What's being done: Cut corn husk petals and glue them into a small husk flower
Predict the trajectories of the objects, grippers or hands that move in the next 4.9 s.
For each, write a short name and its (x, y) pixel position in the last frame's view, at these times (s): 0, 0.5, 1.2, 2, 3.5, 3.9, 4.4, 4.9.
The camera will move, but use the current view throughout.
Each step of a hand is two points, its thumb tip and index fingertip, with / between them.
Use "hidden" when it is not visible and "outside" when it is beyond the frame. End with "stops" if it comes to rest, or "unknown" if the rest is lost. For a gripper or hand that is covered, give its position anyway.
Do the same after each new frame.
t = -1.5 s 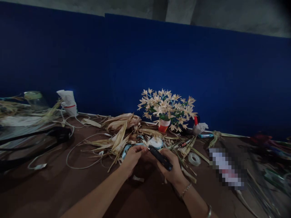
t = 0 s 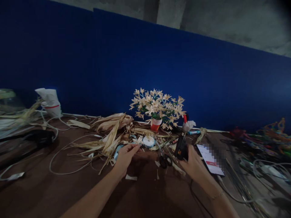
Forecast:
black hot glue gun: (181, 148) (181, 152) (182, 157) stops
small corn husk flower: (139, 142) (138, 141) (139, 145) (143, 149) (143, 148) (143, 149) (145, 149) (146, 149)
left hand: (140, 145)/(140, 150) (140, 145)/(139, 149) (143, 149)/(142, 152) (144, 153)/(143, 155) (138, 151)/(141, 154) (139, 150)/(140, 152) (141, 152)/(143, 153) (144, 154)/(145, 150)
right hand: (181, 160)/(182, 147) (171, 157)/(168, 158) (153, 157)/(151, 156) (148, 150)/(147, 147) (147, 152)/(145, 153) (147, 152)/(145, 153) (148, 148)/(147, 148) (149, 148)/(150, 151)

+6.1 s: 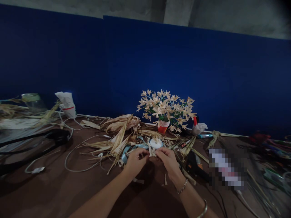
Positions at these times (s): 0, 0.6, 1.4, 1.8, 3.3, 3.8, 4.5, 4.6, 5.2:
right hand: (156, 152)/(156, 157) (156, 153)/(156, 157) (155, 153)/(156, 157) (154, 152)/(155, 158) (153, 153)/(154, 157) (153, 153)/(154, 155) (154, 153)/(156, 157) (154, 151)/(155, 155) (157, 154)/(157, 150)

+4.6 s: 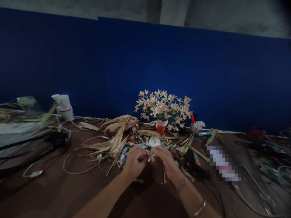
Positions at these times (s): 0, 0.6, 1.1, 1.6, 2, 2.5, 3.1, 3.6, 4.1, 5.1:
small corn husk flower: (151, 156) (149, 150) (148, 151) (150, 155) (151, 152) (151, 153) (150, 152) stops
left hand: (148, 155)/(149, 158) (144, 152)/(145, 154) (145, 155)/(145, 158) (146, 157)/(149, 157) (147, 155)/(149, 152) (146, 154)/(148, 154) (146, 154)/(148, 156) (149, 157)/(150, 161) (147, 156)/(147, 158) (145, 157)/(145, 158)
right hand: (153, 151)/(153, 154) (155, 153)/(155, 149) (150, 158)/(148, 160) (154, 151)/(153, 154) (154, 150)/(155, 153) (153, 150)/(154, 154) (153, 152)/(152, 155) (153, 155)/(152, 157) stops

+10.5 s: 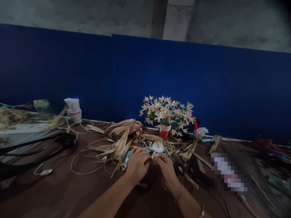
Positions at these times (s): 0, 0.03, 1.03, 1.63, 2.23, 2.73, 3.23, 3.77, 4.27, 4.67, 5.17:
small corn husk flower: (154, 156) (154, 156) (154, 154) (157, 154) (158, 144) (158, 143) (157, 143) (159, 146) stops
left hand: (150, 158)/(151, 161) (150, 159)/(151, 162) (148, 156)/(150, 157) (151, 158)/(153, 158) (143, 148)/(146, 148) (143, 148)/(145, 147) (140, 147)/(144, 147) (145, 150)/(145, 152) (158, 167)/(159, 170) (164, 182)/(160, 177) unknown
right hand: (155, 157)/(157, 162) (155, 157)/(157, 162) (161, 153)/(158, 158) (161, 154)/(160, 157) (162, 144)/(161, 146) (162, 144)/(161, 146) (162, 144)/(161, 147) (173, 149)/(171, 150) (171, 154)/(168, 155) (171, 154)/(169, 155) (175, 162)/(173, 161)

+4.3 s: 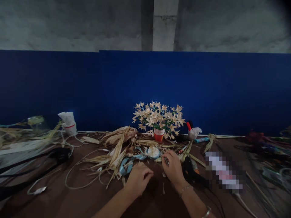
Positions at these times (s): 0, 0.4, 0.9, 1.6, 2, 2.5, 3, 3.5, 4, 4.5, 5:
black-handled scissors: (165, 159) (165, 159) (166, 161) (166, 161) (167, 161) (164, 159) (153, 171) (154, 169) (152, 176) (158, 170) (157, 165)
strip of dried corn husk: hidden hidden hidden hidden hidden (121, 152) (127, 150) (144, 174) (146, 183) (151, 180) (151, 177)
left hand: (152, 172)/(153, 175) (158, 187)/(155, 183) unknown
right hand: (165, 158)/(162, 159) (165, 158)/(163, 158) (170, 165)/(168, 164) (175, 172)/(171, 167) (173, 167)/(170, 162) (168, 162)/(164, 153) (147, 177)/(147, 168) (147, 172)/(149, 162) (145, 179)/(146, 170) (150, 174)/(150, 164) (150, 171)/(152, 161)

